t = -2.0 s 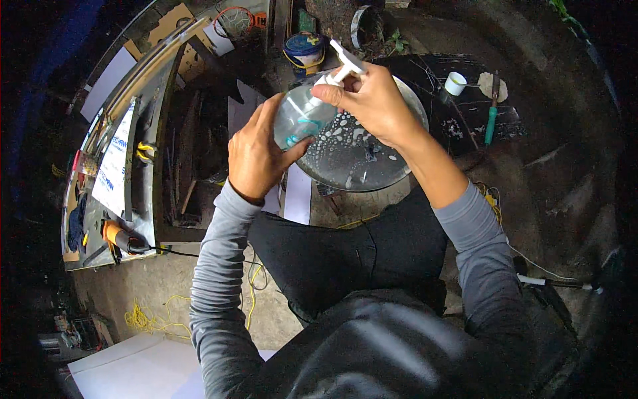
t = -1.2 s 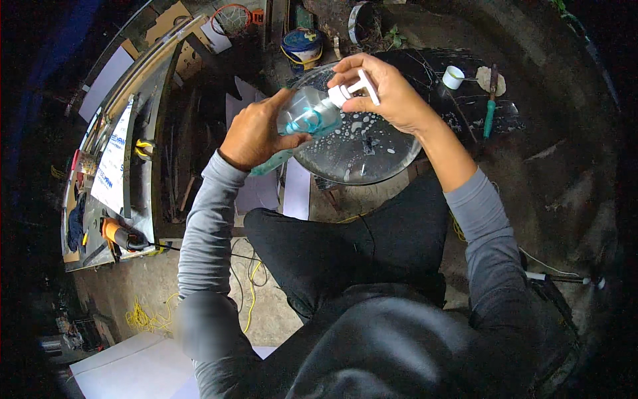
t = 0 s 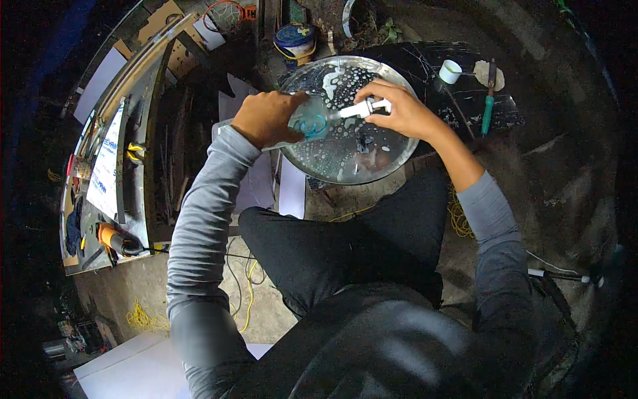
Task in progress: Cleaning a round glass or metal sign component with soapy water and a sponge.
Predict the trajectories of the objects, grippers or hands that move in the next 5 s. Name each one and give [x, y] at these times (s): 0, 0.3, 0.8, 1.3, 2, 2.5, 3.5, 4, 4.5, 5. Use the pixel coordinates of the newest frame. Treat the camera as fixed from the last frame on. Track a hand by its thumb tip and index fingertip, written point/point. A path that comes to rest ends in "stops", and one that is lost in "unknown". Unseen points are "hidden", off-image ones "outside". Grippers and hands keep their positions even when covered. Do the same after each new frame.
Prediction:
clear pump bottle of soapy water: [289, 122] [290, 120] [298, 119] [282, 112] [111, 179] [107, 191] [125, 191] stops
small gray scrubbing sponge: [363, 145] [363, 145] [363, 145] [363, 145] [363, 145] [365, 140] [376, 76] [377, 71] [368, 68] [394, 78]
left hand: [297, 138]/[302, 101] [298, 134]/[306, 99] [299, 134]/[305, 95] [290, 131]/[266, 93] [105, 179]/[91, 181] [100, 188]/[91, 191] [206, 179]/[197, 172] [282, 132]/[280, 126] stops
right hand: [371, 119]/[361, 101] [370, 122]/[361, 104] [368, 112]/[356, 93] [287, 81]/[278, 50] [374, 128]/[367, 112] [377, 147]/[373, 140] [381, 79]/[381, 79] [388, 74]/[386, 72] [383, 71]/[380, 68] [405, 76]/[398, 73]

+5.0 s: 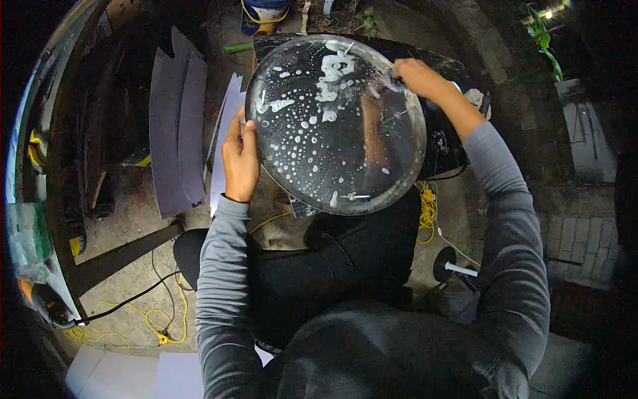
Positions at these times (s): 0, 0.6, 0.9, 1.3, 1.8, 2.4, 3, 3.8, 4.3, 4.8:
small gray scrubbing sponge: [395, 80] [405, 96] [393, 78] [405, 100] [412, 137] [400, 148] [380, 142] [380, 126] [389, 127] [389, 110]
left hand: [247, 123]/[249, 107] [247, 121]/[247, 107] [246, 122]/[248, 107] [246, 122]/[247, 107] [257, 124]/[261, 113] [257, 126]/[252, 110] [256, 126]/[251, 113] stops
right hand: [405, 80]/[397, 74] [414, 101]/[410, 96] [405, 82]/[400, 78] [412, 99]/[408, 96] [417, 136]/[417, 130] [406, 148]/[409, 141] [385, 146]/[382, 132] [389, 135]/[383, 127] [393, 131]/[394, 127] [388, 112]/[392, 103]

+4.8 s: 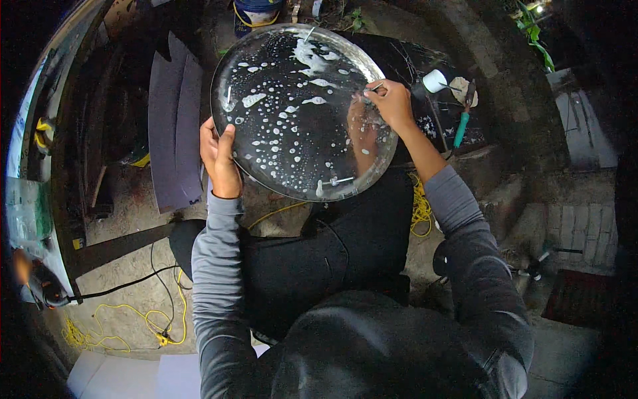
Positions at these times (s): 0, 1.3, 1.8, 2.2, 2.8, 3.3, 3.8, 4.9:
small gray scrubbing sponge: [368, 94] [382, 93] [375, 149] [348, 124] [338, 170] [348, 171] [381, 102] [327, 177]
right hand: [367, 96]/[370, 87] [388, 98]/[385, 94] [377, 153]/[375, 147] [348, 129]/[347, 124] [354, 181]/[349, 176] [361, 181]/[356, 182] [390, 107]/[387, 105] [334, 171]/[328, 169]

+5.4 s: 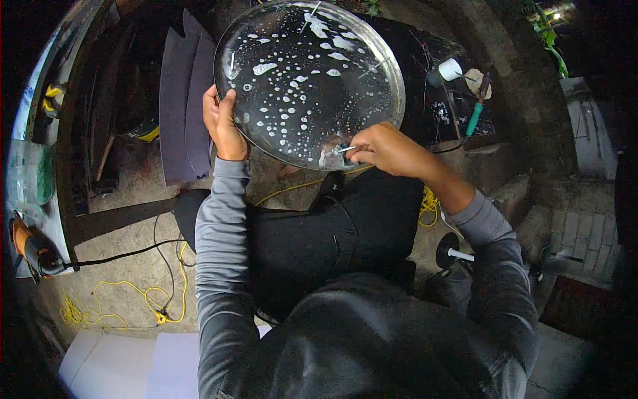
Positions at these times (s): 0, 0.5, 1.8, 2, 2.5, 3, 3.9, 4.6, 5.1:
small gray scrubbing sponge: [344, 156] [331, 159] [323, 164] [293, 155] [351, 161] [392, 114] [385, 99] [355, 84] [320, 157]
left hand: [230, 92]/[225, 82] [230, 91]/[225, 83] [229, 93]/[223, 83] [227, 92]/[223, 82] [226, 93]/[222, 83] [226, 93]/[222, 83] [227, 93]/[228, 85] [215, 89]/[229, 86] [217, 87]/[230, 86]
right hand: [358, 159]/[354, 157] [355, 171]/[335, 162] [334, 185]/[324, 168] [314, 189]/[304, 166] [365, 163]/[362, 157] [403, 123]/[394, 123] [396, 100]/[397, 98] [364, 87]/[362, 80] [331, 150]/[324, 151]

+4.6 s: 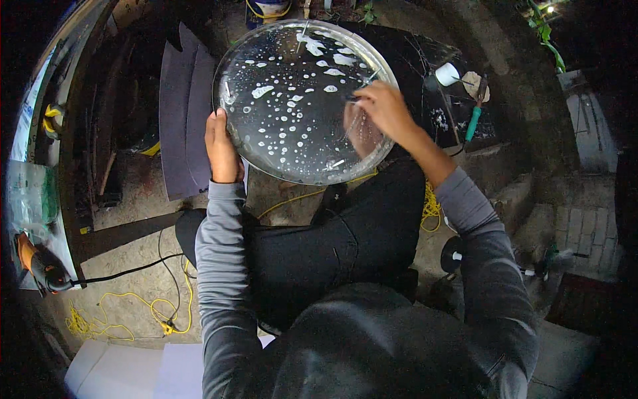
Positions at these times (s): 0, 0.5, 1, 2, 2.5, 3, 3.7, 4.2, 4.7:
small gray scrubbing sponge: [352, 100] [320, 174] [334, 156] [333, 143] [261, 158] [298, 176] [278, 174] [254, 158] [247, 156]
left hand: [217, 111]/[230, 108] [218, 109]/[231, 107] [221, 112]/[232, 109] [217, 110]/[231, 108] [205, 118]/[229, 106] stops
right hand: [360, 101]/[359, 95] [331, 166]/[324, 167] [348, 168]/[340, 161] [347, 143]/[339, 133] [269, 164]/[263, 162] [313, 177]/[308, 180] [296, 178]/[290, 177] [267, 167]/[261, 165] [263, 158]/[257, 158]

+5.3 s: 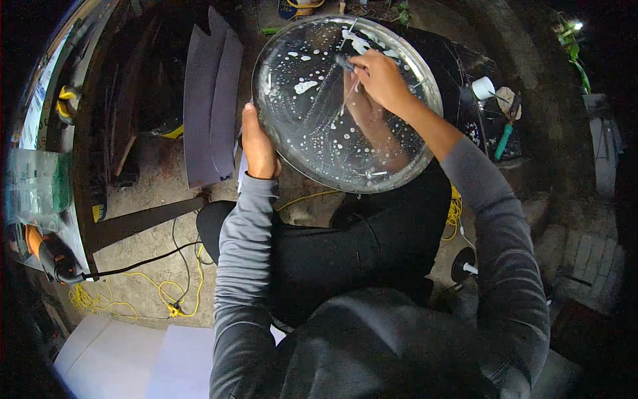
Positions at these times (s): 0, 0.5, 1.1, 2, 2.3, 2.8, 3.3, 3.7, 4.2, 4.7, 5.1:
small gray scrubbing sponge: [344, 63] [376, 80] [339, 97] [383, 38] [355, 28] [357, 33] [325, 43] [293, 34] [309, 23] [265, 60] [263, 67]
left hand: [246, 105]/[267, 96] [246, 105]/[265, 97] [246, 107]/[263, 98] [247, 109]/[267, 112] stops
right hand: [359, 71]/[354, 61] [383, 88]/[374, 81] [357, 99]/[355, 107] [387, 44]/[388, 47] [363, 42]/[356, 31] [363, 44]/[357, 38] [336, 50]/[332, 43] [301, 47]/[305, 41] [318, 36]/[308, 26] [270, 63]/[269, 61] [269, 70]/[266, 66]

